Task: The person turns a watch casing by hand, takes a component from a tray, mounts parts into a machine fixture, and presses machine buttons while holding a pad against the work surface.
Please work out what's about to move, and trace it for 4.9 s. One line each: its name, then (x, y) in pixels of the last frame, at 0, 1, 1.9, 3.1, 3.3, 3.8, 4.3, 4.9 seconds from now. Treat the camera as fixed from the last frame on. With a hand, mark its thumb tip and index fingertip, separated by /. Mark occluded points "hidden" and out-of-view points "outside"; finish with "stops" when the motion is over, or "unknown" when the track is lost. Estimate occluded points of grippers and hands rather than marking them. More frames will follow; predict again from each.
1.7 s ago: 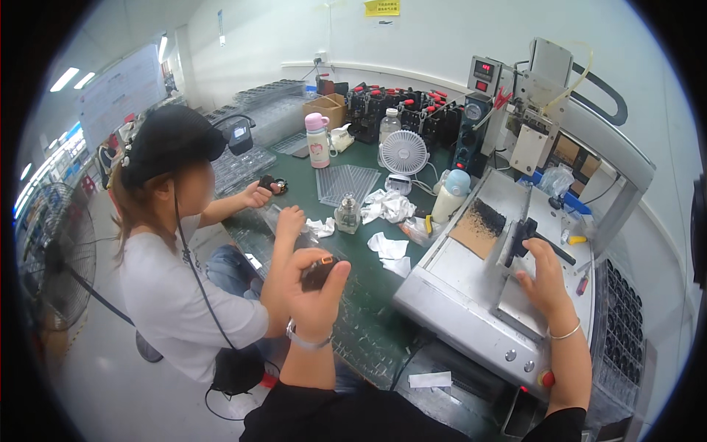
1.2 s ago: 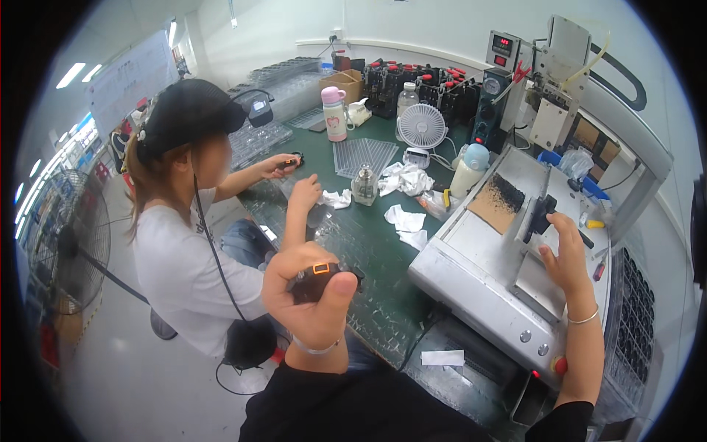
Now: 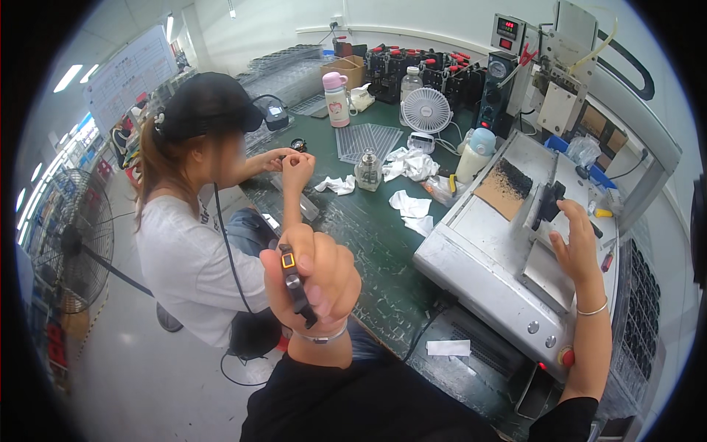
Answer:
black watch casing with orange button: (295, 283) (323, 286) (354, 290) (336, 274) (336, 255) (349, 251) (357, 253) (374, 262)
left hand: (254, 251)/(299, 268) (259, 262)/(316, 273) (345, 322)/(326, 272) (289, 268)/(299, 252) (301, 249)/(298, 228) (336, 265)/(304, 224) (344, 264)/(313, 229) (363, 273)/(334, 253)

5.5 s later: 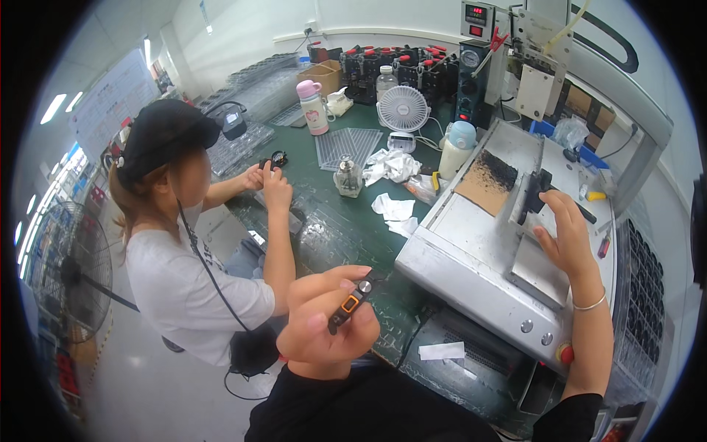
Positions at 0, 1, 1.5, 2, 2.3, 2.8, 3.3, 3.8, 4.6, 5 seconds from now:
black watch casing with orange button: (350, 305) (356, 294) (357, 288) (350, 294) (345, 299) (361, 277) (368, 263) (368, 272) (381, 305) (351, 257)
left hand: (368, 302)/(311, 303) (369, 296)/(368, 330) (362, 294)/(322, 287) (346, 307)/(293, 276) (344, 319)/(289, 282) (340, 267)/(370, 226) (355, 263)/(372, 242) (344, 268)/(363, 245) (385, 309)/(343, 291) (346, 226)/(346, 214)

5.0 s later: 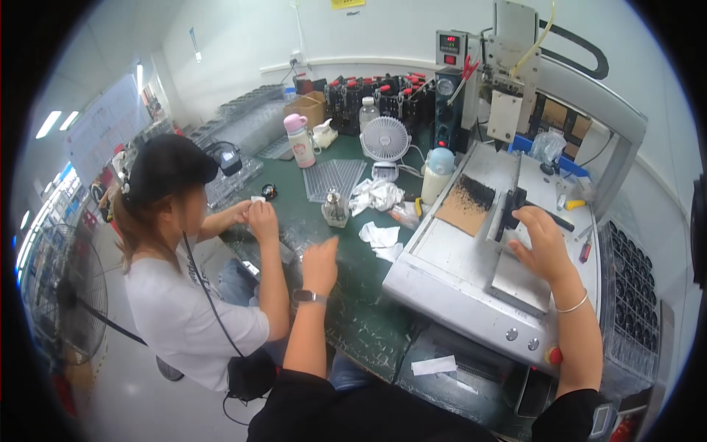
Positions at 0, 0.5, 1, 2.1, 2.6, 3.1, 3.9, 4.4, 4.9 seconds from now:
black watch casing with orange button: (344, 280) (327, 256) (327, 256) hidden hidden hidden hidden hidden hidden
stack of black watch casings: hidden hidden hidden (636, 318) (642, 329) (646, 342) (648, 353) (656, 294) (515, 204)
left hand: (339, 252)/(338, 241) (410, 265)/(400, 222) (515, 222)/(523, 201) (518, 232)/(526, 215) unknown
right hand: (514, 241)/(518, 214) (528, 220)/(538, 200) (552, 369)/(566, 354) (634, 309)/(634, 313) (642, 319)/(647, 319) (645, 342)/(651, 339) (652, 342)/(652, 351) (652, 298)/(665, 286) (515, 226)/(526, 182)

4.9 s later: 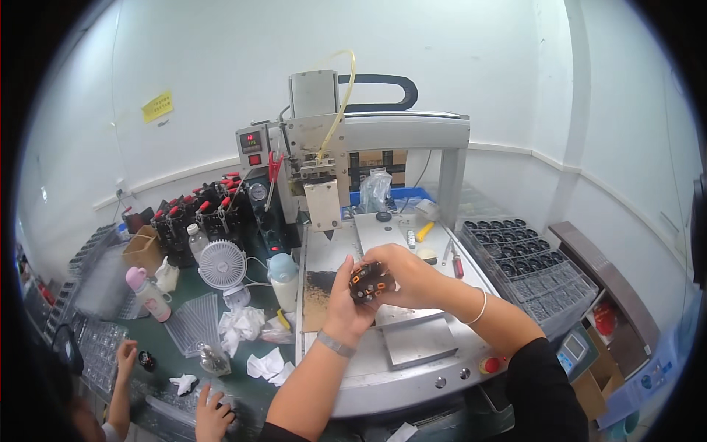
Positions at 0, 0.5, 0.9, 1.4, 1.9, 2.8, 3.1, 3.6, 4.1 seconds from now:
stack of black watch casings: (369, 282) (374, 279) (390, 268) (396, 271) (390, 267) (402, 272) stops
left hand: (348, 257)/(374, 259) (353, 262)/(370, 266) (372, 254)/(387, 260) (381, 252)/(393, 255) (379, 255)/(387, 254) (376, 256)/(385, 249) (384, 258)/(394, 252) stops
right hand: (380, 300)/(369, 257) (384, 297)/(380, 257) (396, 296)/(394, 271) (393, 289)/(397, 262) (399, 282)/(399, 252) (401, 280)/(407, 256) (398, 280)/(397, 259) stops

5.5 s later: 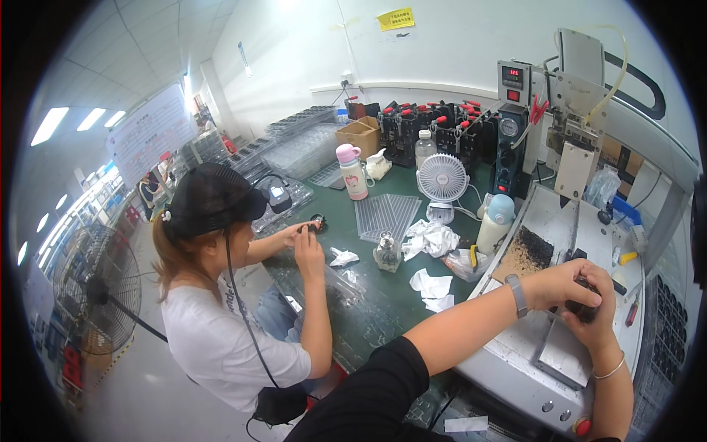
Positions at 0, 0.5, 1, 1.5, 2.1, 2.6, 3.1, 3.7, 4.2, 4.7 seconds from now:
stack of black watch casings: (584, 299) (581, 291) (581, 293) (584, 288) (585, 292) (582, 288) (567, 286) (571, 292) stops
left hand: (594, 304)/(601, 277) (586, 312)/(591, 249) (589, 311)/(592, 246) (592, 309)/(590, 246) (599, 286)/(597, 257) (589, 306)/(594, 263) (575, 307)/(590, 263) (580, 269)/(584, 263) (579, 271)/(583, 265) (577, 300)/(587, 264)
right hand: (568, 310)/(588, 278) (565, 310)/(584, 270) (566, 308)/(584, 268) (569, 302)/(589, 263) (561, 308)/(593, 258) (556, 311)/(591, 258) (551, 310)/(578, 265) (553, 308)/(581, 268) (557, 305)/(582, 271) (557, 306)/(580, 275)

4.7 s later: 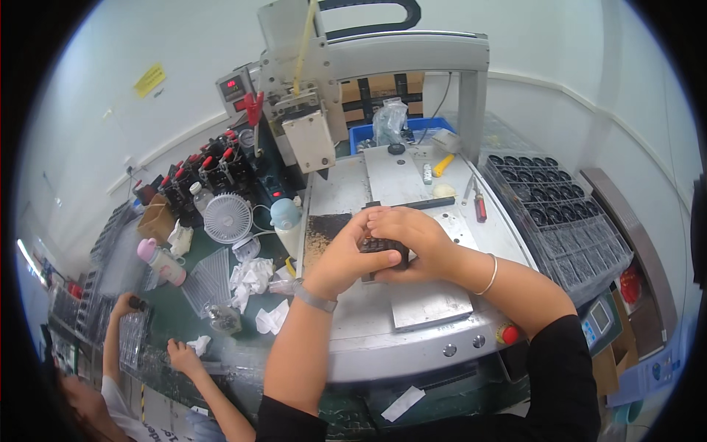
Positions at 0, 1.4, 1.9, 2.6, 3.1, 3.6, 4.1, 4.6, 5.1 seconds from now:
stack of black watch casings: (384, 252) hidden (402, 236) (380, 229) (416, 197) (446, 214) (447, 210) (447, 205) hidden
left hand: (395, 258)/(389, 214) (425, 274)/(382, 191) (424, 261)/(393, 188) (405, 251)/(390, 199) (350, 203)/(339, 181) (346, 204)/(345, 200) (351, 214)/(351, 205) (343, 210)/(344, 204) (374, 221)/(360, 190)
right hand: (379, 275)/(377, 236) (401, 264)/(387, 238) (401, 254)/(382, 225) (394, 302)/(355, 192) (417, 226)/(408, 188) (427, 214)/(453, 192) (387, 207)/(387, 205) (371, 216)/(377, 213) (392, 256)/(385, 209)

